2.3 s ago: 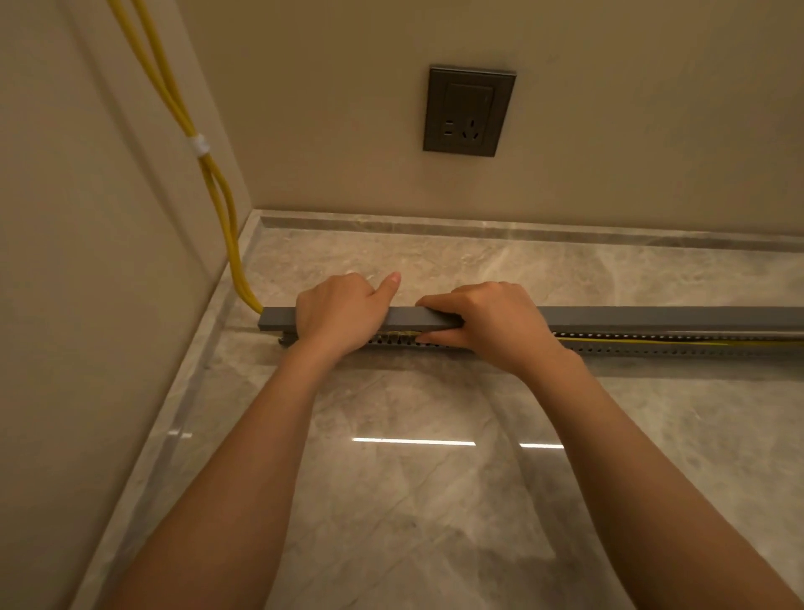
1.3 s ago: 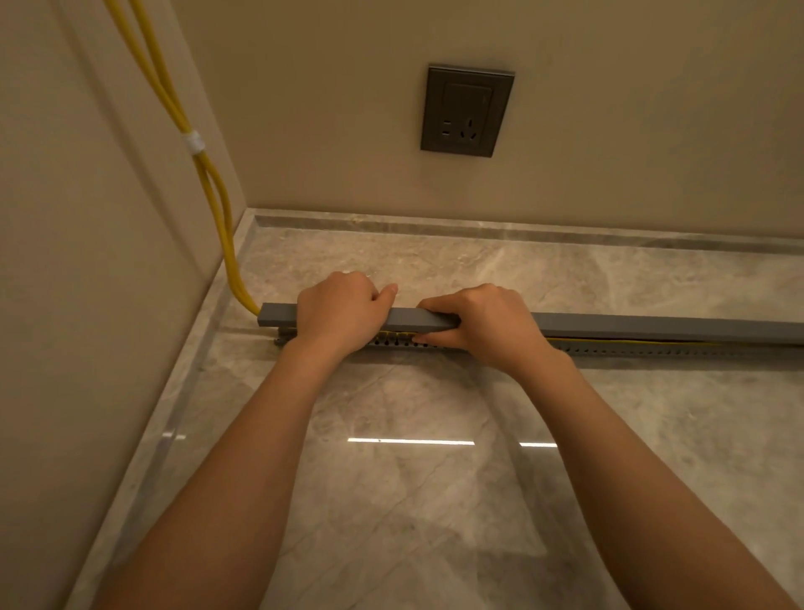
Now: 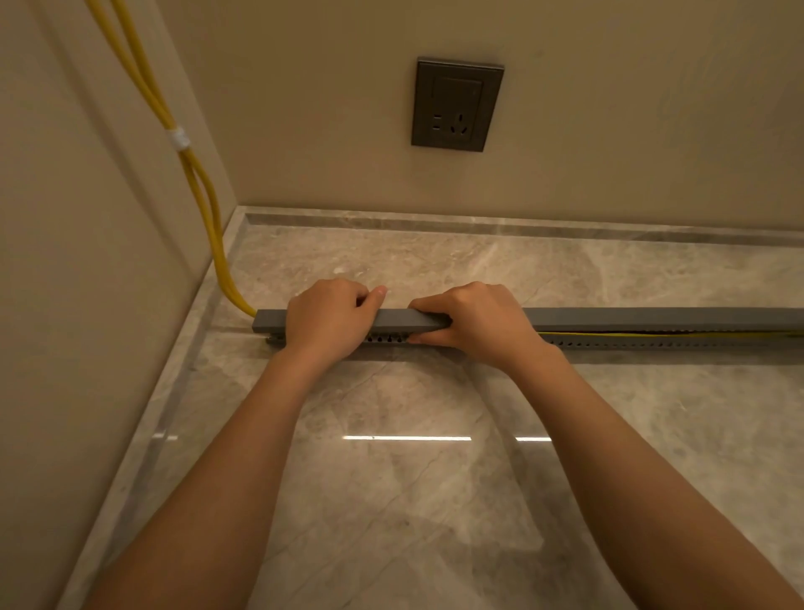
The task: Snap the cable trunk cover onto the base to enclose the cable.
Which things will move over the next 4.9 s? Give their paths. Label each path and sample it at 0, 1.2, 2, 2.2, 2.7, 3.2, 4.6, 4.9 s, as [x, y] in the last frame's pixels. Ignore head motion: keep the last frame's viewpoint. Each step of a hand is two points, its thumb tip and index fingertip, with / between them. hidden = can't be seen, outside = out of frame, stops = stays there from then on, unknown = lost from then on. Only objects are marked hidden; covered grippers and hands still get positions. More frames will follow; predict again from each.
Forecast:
long gray cable trunk cover: [546, 318] [531, 319] [523, 324] [520, 313] [522, 316] [520, 317] [515, 317] [498, 309]
slotted gray cable trunk base: [553, 343] [553, 343] [527, 343] [530, 330] [532, 334] [528, 336] [520, 333] [501, 328]
left hand: [381, 279]/[360, 322] [271, 307]/[257, 282] [271, 314]/[266, 295] [256, 293]/[256, 299] [250, 273]/[268, 281] [233, 270]/[260, 273] [274, 285]/[265, 268] [280, 286]/[270, 261]
right hand: [408, 330]/[411, 317] [399, 324]/[402, 299] [391, 335]/[394, 314] [392, 324]/[394, 302] [395, 325]/[395, 303] [394, 326]/[387, 301] [388, 315]/[379, 303] [357, 332]/[335, 289]

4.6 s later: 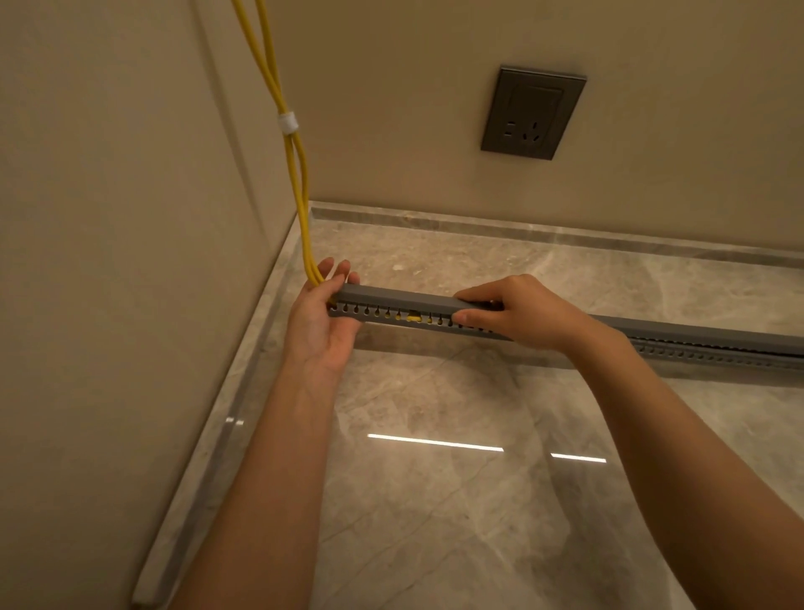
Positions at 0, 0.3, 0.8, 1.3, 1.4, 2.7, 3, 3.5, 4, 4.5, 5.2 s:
long gray cable trunk cover: [584, 323] [566, 314] [553, 312] [550, 311] [551, 309] [585, 332] [604, 332] [603, 321] [593, 325] [594, 319] [611, 329]
slotted gray cable trunk base: [584, 341] [566, 334] [553, 330] [551, 331] [551, 329] [589, 351] [598, 349] [597, 339] [587, 342] [588, 337] [613, 348]
left hand: [346, 276]/[339, 259] [351, 277]/[345, 253] [314, 290]/[341, 265] [319, 287]/[340, 281] [318, 285]/[340, 281] [383, 331]/[384, 321] [377, 330]/[382, 323] [358, 309]/[370, 291] [354, 318]/[365, 296] [345, 317]/[356, 294] [349, 323]/[357, 298]
right hand: [454, 312]/[443, 301] [422, 327]/[403, 284] [413, 301]/[393, 286] [405, 305]/[393, 289] [406, 303]/[393, 289] [409, 318]/[427, 315] [534, 337]/[557, 338] [521, 333]/[553, 317] [545, 330]/[581, 325] [534, 326]/[578, 320] [489, 342]/[501, 315]

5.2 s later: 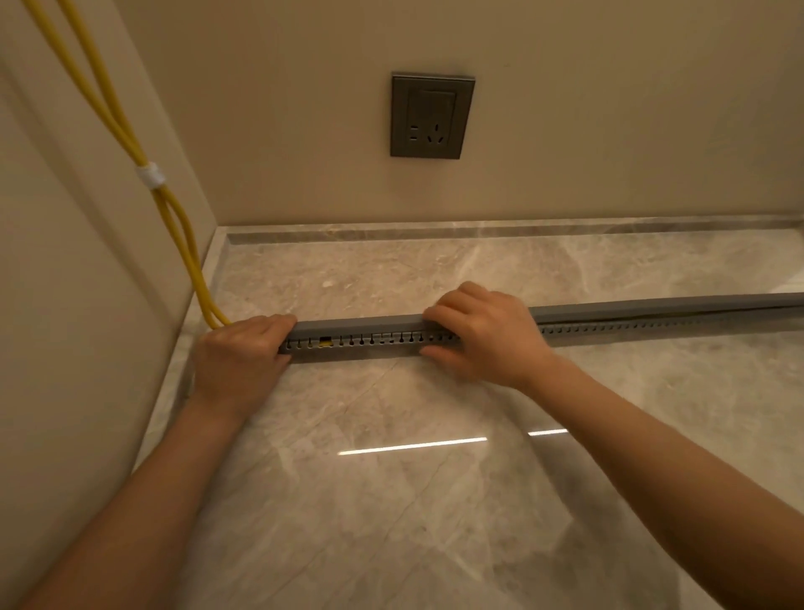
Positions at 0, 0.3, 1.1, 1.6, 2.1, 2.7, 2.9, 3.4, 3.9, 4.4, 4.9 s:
long gray cable trunk cover: [534, 314] [507, 317] [495, 318] [496, 321] [503, 321] [516, 318] [517, 319] [531, 316] [532, 318] [533, 303] [532, 307]
slotted gray cable trunk base: [540, 332] [507, 335] [496, 335] [497, 339] [504, 338] [517, 338] [518, 338] [532, 333] [532, 335] [534, 319] [536, 323]
left hand: [282, 350]/[285, 323] [295, 350]/[291, 335] [274, 357]/[275, 349] [278, 352]/[276, 351] [282, 343]/[284, 337] [270, 346]/[279, 329] [270, 345]/[281, 328] [332, 341]/[336, 334] [449, 344]/[443, 312] [413, 325]/[414, 294] [400, 336]/[404, 311]
right hand: [424, 347]/[432, 318] [337, 349]/[327, 339] [329, 334]/[320, 328] [329, 336]/[322, 337] [328, 333]/[319, 328] [393, 341]/[368, 313] [453, 341]/[435, 313] [480, 337]/[474, 323] [480, 342]/[477, 327] [456, 323]/[440, 297] [452, 319]/[445, 303]

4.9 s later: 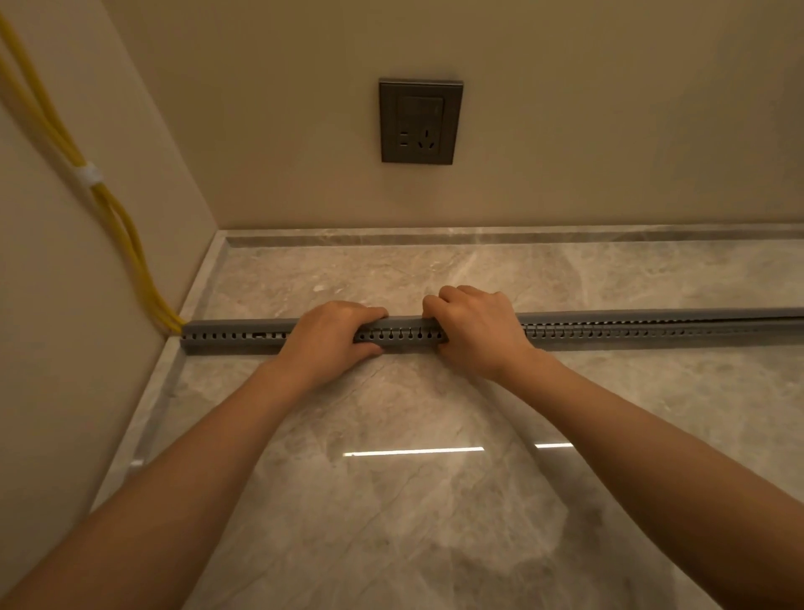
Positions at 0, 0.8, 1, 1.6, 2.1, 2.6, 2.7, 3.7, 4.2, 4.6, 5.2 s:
long gray cable trunk cover: [521, 318] [524, 318] [527, 318] [517, 320] [507, 319] [501, 319] [504, 318] [521, 318] [511, 320] [512, 318] [534, 320]
slotted gray cable trunk base: [525, 335] [528, 334] [530, 333] [517, 335] [507, 334] [501, 334] [504, 332] [520, 333] [509, 335] [512, 332] [535, 332]
left hand: [385, 343]/[391, 318] [386, 347]/[385, 327] [375, 343]/[378, 314] [370, 332]/[367, 319] [369, 335]/[364, 322] [368, 337]/[364, 323] [369, 334]/[363, 324] [483, 319]/[476, 315] [478, 323]/[468, 318] [483, 327]/[464, 318] [524, 327]/[504, 320]
right hand: [439, 328]/[432, 311] [439, 329]/[428, 318] [439, 330]/[428, 319] [437, 331]/[428, 320] [484, 334]/[470, 308] [489, 328]/[486, 317] [488, 329]/[486, 316] [506, 339]/[489, 320] [526, 334]/[517, 304] [522, 333]/[518, 316] [523, 340]/[523, 315]

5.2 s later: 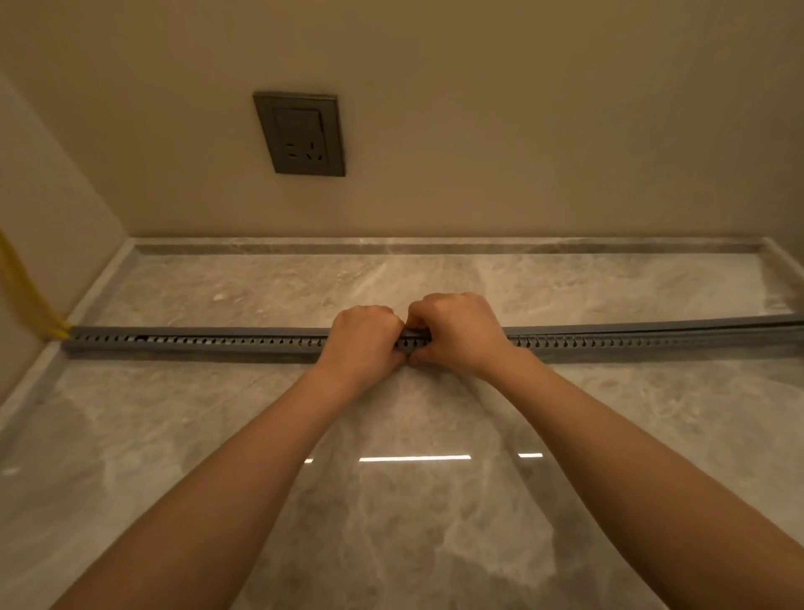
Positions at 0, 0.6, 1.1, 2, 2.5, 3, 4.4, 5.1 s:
long gray cable trunk cover: [421, 332] [431, 327] [433, 328] [451, 328] [455, 328] [460, 327] [489, 328] [495, 332]
slotted gray cable trunk base: [421, 345] [431, 341] [433, 341] [451, 341] [454, 342] [460, 340] [489, 341] [494, 345]
left hand: [408, 339]/[394, 331] [414, 346]/[391, 334] [419, 341]/[397, 335] [451, 338]/[431, 327] [451, 340]/[433, 329] [455, 339]/[439, 336] [486, 342]/[469, 333] [486, 347]/[471, 343]
right hand: [407, 352]/[411, 327] [456, 344]/[446, 321] [449, 349]/[443, 320] [475, 348]/[463, 319] [492, 345]/[484, 321] [494, 342]/[488, 324] [545, 346]/[536, 318] [546, 348]/[539, 324]

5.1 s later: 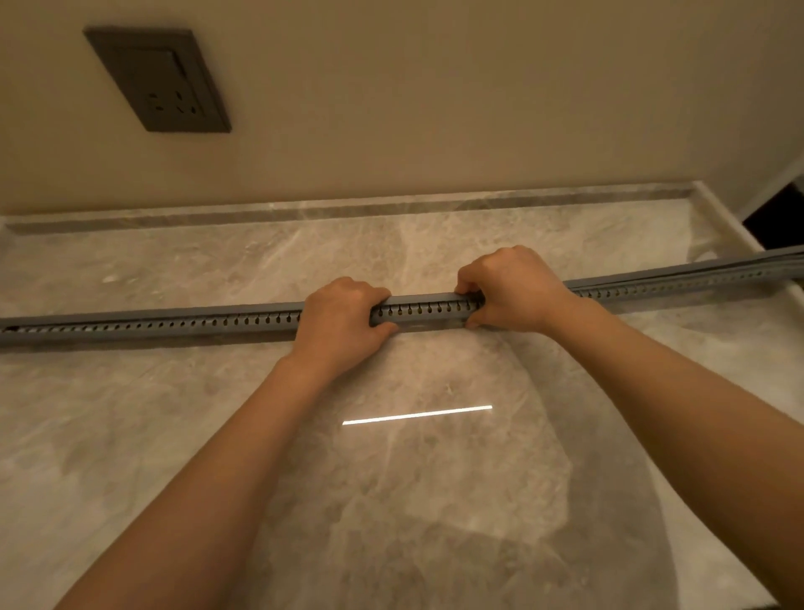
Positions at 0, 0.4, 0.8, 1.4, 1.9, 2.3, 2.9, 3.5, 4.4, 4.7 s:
long gray cable trunk cover: [408, 299] [405, 300] [413, 299] [443, 295] [450, 294] [456, 295] [466, 291] [475, 290] stops
slotted gray cable trunk base: [408, 313] [405, 316] [414, 315] [446, 309] [452, 309] [458, 309] [468, 305] [476, 305] stops
left hand: [398, 316]/[383, 312] [444, 302]/[438, 292] [464, 306]/[445, 295] [460, 308]/[440, 295] [459, 308]/[438, 296] [458, 310]/[437, 300] [525, 297]/[502, 285] [519, 296]/[493, 290] [521, 301]/[494, 293] [526, 298]/[508, 294]
right hand: [462, 313]/[456, 288] [462, 313]/[459, 288] [461, 312]/[460, 293] [502, 311]/[489, 281] [518, 304]/[505, 275] [515, 306]/[502, 278] [521, 300]/[515, 287] [561, 301]/[543, 274] [574, 287]/[570, 280] [572, 283]/[571, 278]

